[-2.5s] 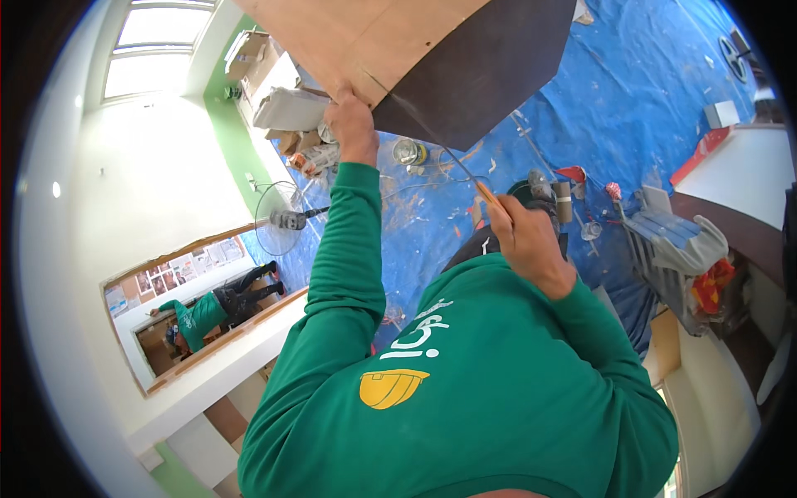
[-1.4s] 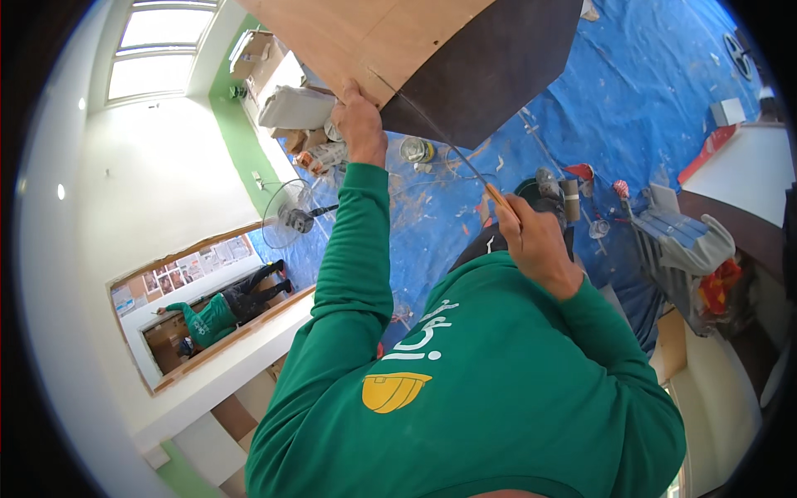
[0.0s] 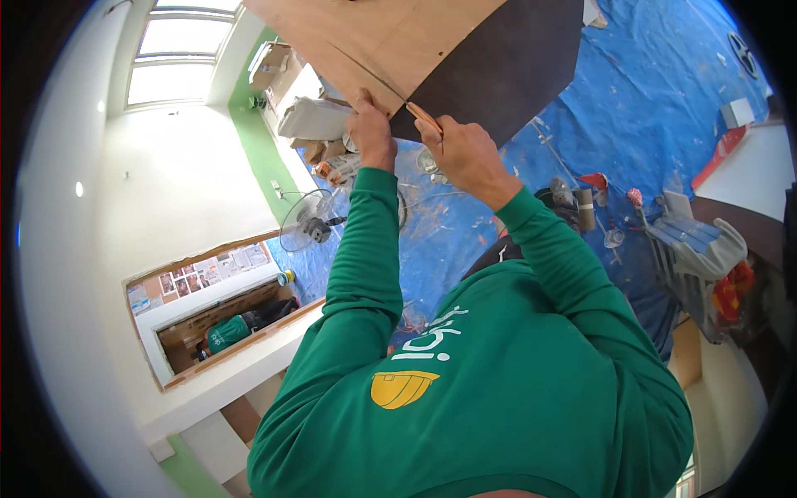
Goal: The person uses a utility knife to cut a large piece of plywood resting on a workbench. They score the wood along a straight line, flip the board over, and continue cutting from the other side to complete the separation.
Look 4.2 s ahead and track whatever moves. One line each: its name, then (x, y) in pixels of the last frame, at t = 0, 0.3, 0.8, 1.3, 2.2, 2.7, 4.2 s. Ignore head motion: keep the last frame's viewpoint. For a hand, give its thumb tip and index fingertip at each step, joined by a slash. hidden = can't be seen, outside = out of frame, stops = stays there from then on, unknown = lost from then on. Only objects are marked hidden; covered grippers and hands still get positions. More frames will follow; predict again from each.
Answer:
hand saw with orange handle: (396, 96) (455, 149) (461, 155) (456, 148) (404, 99) (400, 94) (395, 91)
right hand: (428, 134)/(442, 138) (482, 194)/(491, 195) (491, 197)/(492, 193) (490, 200)/(496, 199) (445, 151)/(455, 154) (435, 144)/(454, 150) (418, 125)/(438, 132)

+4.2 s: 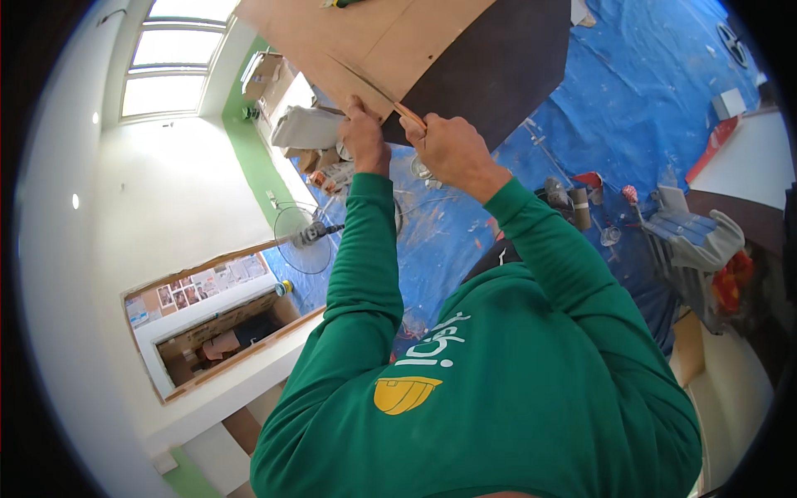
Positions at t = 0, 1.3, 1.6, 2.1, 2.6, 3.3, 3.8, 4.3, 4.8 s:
right hand: (409, 128)/(430, 135) (411, 125)/(429, 134) (425, 147)/(435, 140) (435, 149)/(446, 148) (422, 141)/(436, 142) (437, 146)/(446, 143) (422, 131)/(433, 133) (421, 131)/(433, 135) (427, 138)/(439, 139)

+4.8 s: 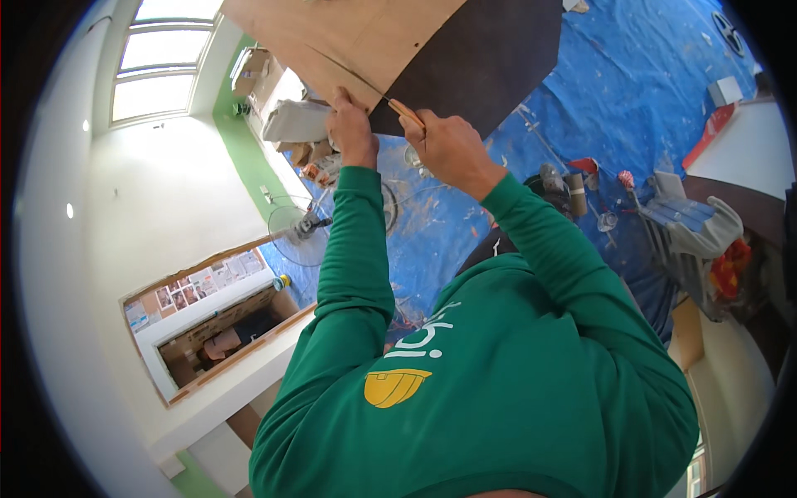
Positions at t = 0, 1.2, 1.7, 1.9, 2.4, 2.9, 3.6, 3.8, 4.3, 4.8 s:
hand saw with orange handle: (376, 91) (404, 126) (410, 132) (398, 114) (396, 112) (393, 107) (376, 96) stops
right hand: (413, 134)/(425, 135) (438, 176)/(451, 171) (444, 180)/(450, 176) (437, 166)/(448, 161) (431, 163)/(441, 155) (434, 162)/(438, 153) (401, 124)/(424, 133) (402, 119)/(422, 127) (406, 128)/(421, 126) (410, 126)/(425, 130)

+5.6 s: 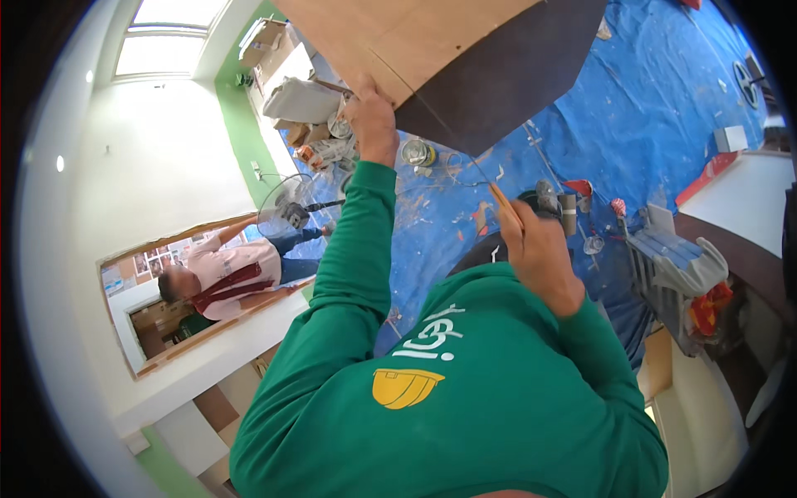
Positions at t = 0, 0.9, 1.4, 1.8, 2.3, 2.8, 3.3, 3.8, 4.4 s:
hand saw with orange handle: (458, 143) (428, 109) (424, 101) (411, 78) (406, 79) (414, 79) stops
left hand: (360, 75)/(380, 82) (357, 72)/(376, 77) (359, 70)/(377, 74) (361, 67)/(377, 73) (366, 64)/(379, 75) (371, 64)/(383, 56) (380, 56)/(392, 50) (385, 63)/(402, 59) (365, 48)/(372, 55)
right hand: (489, 207)/(489, 194) (458, 167)/(461, 157) (452, 159)/(461, 153) (436, 121)/(450, 125) (421, 109)/(442, 120) (429, 107)/(447, 122) (435, 102)/(454, 116) stops

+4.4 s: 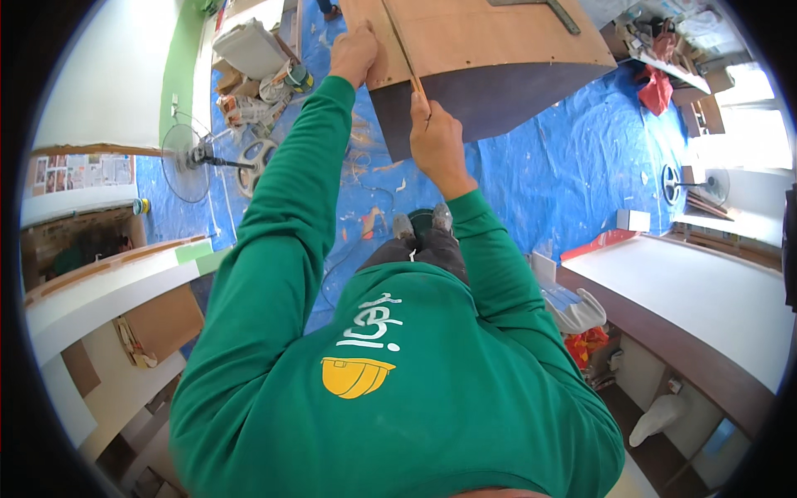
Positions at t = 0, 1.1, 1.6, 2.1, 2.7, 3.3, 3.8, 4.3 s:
hand saw with orange handle: (410, 70) (395, 65) (399, 63) (402, 63) (405, 66) (429, 64) (423, 60) (411, 63)
left hand: (369, 25)/(367, 34) (344, 28)/(355, 36) (343, 22)/(348, 33) (347, 17)/(350, 33) (342, 23)/(347, 31) (386, 43)/(374, 42) (389, 30)/(378, 43) (384, 30)/(398, 37)
right hand: (417, 97)/(420, 118) (403, 113)/(406, 118) (400, 108)/(402, 121) (403, 105)/(406, 119) (407, 119)/(410, 133) (427, 104)/(425, 93) (435, 98)/(431, 113) (420, 110)/(413, 105)

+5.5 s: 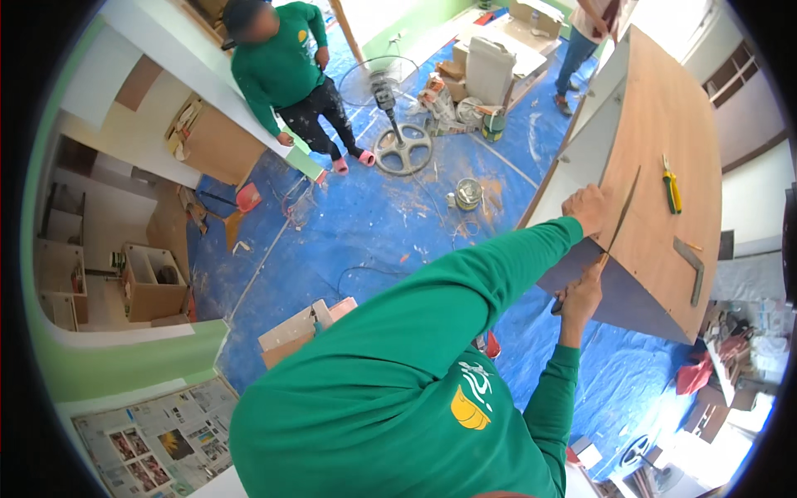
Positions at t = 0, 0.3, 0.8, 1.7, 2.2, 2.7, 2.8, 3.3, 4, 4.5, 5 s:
hand saw with orange handle: (614, 237) (612, 234) (617, 243) (583, 258) (606, 225) (603, 225) (599, 236) (600, 237) (559, 276) (567, 277) (566, 281)
left hand: (611, 192)/(594, 201) (607, 211)/(597, 202) (616, 200)/(605, 202) (600, 177)/(579, 184) (602, 173)/(582, 182) (602, 173)/(586, 184) (599, 173)/(582, 185) (602, 175)/(585, 188) (594, 182)/(576, 193) (594, 175)/(577, 187) (595, 174)/(579, 184)
right hand: (599, 266)/(580, 266) (595, 264)/(582, 263) (608, 272)/(587, 271) (567, 295)/(559, 291) (576, 263)/(567, 265) (578, 252)/(569, 258) (566, 272)/(557, 275) (570, 273)/(559, 277) (518, 326)/(527, 318) (534, 320)/(528, 316) (528, 320)/(534, 314)

